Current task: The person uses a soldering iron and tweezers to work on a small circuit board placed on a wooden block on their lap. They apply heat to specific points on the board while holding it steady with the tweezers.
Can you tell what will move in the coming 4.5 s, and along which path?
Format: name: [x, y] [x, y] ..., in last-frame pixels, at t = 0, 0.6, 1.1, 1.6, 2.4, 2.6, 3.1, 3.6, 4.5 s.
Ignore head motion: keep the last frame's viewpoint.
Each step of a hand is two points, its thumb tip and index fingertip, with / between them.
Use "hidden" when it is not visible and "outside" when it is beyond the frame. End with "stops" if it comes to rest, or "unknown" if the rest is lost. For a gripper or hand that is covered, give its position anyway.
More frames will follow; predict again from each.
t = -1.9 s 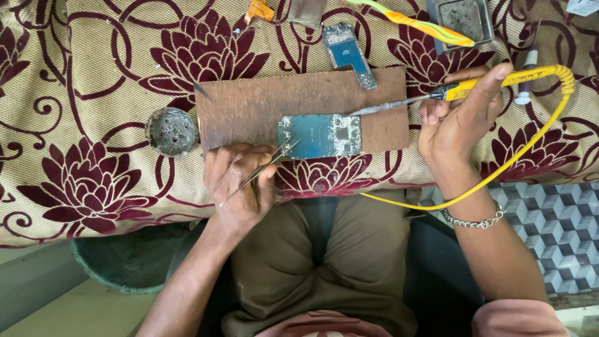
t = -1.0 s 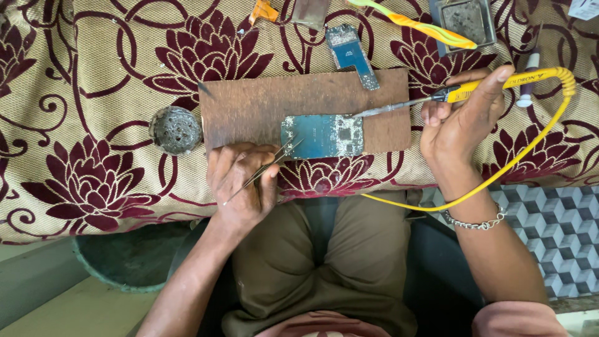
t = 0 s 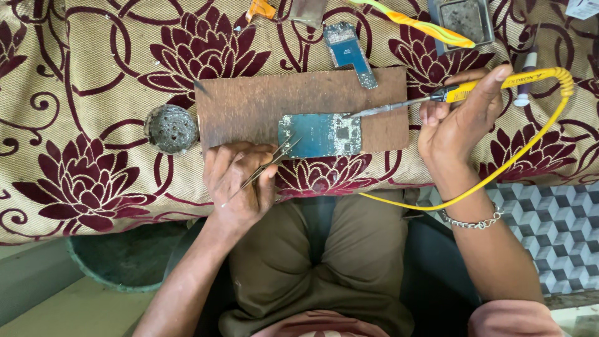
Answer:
right hand: [512, 77]/[458, 92] [517, 76]/[461, 91] [527, 77]/[471, 88] [524, 75]/[467, 90] [525, 76]/[469, 90] [529, 76]/[471, 89] [524, 74]/[471, 92] stops

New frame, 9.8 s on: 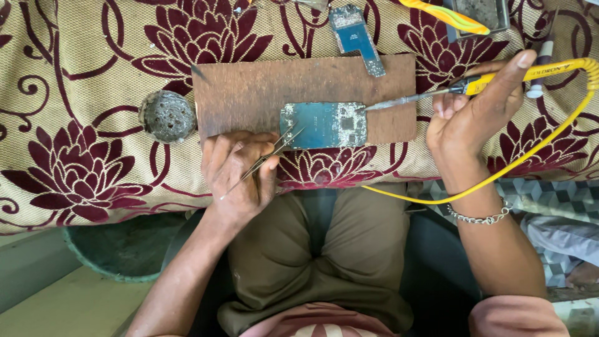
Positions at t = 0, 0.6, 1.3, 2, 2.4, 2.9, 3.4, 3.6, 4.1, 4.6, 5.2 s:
right hand: [539, 63]/[486, 78] [537, 62]/[480, 78] [539, 63]/[487, 74] [545, 63]/[484, 79] [553, 63]/[487, 77] [551, 60]/[489, 82] [543, 64]/[485, 86] [541, 63]/[487, 82] [532, 60]/[482, 84] [540, 61]/[487, 80] [535, 60]/[481, 87]

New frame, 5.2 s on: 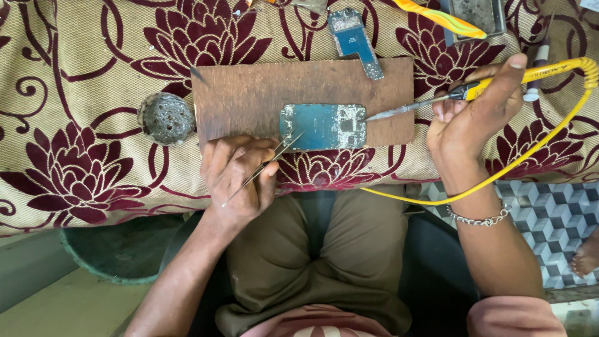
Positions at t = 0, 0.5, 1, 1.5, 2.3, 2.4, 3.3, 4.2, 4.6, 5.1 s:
right hand: [531, 64]/[478, 90] [531, 68]/[479, 87] [532, 64]/[479, 89] [533, 63]/[480, 88] [552, 64]/[488, 85] [548, 62]/[487, 85] [533, 68]/[480, 86] [531, 68]/[478, 86] [530, 69]/[478, 86] [534, 68]/[479, 83]

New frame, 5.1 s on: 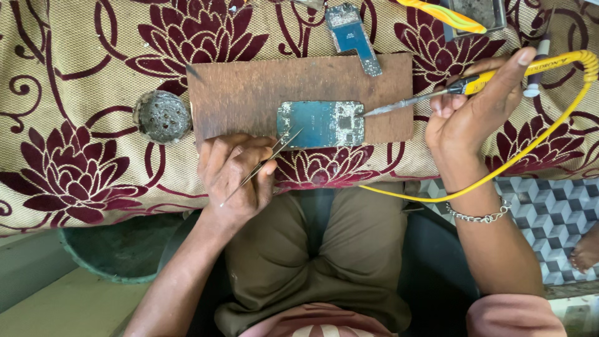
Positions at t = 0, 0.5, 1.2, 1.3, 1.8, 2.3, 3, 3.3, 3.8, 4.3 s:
right hand: [534, 63]/[478, 79] [528, 62]/[476, 82] [526, 55]/[475, 85] [522, 61]/[472, 85] [528, 60]/[476, 82] [525, 54]/[475, 86] [524, 59]/[475, 81] stops

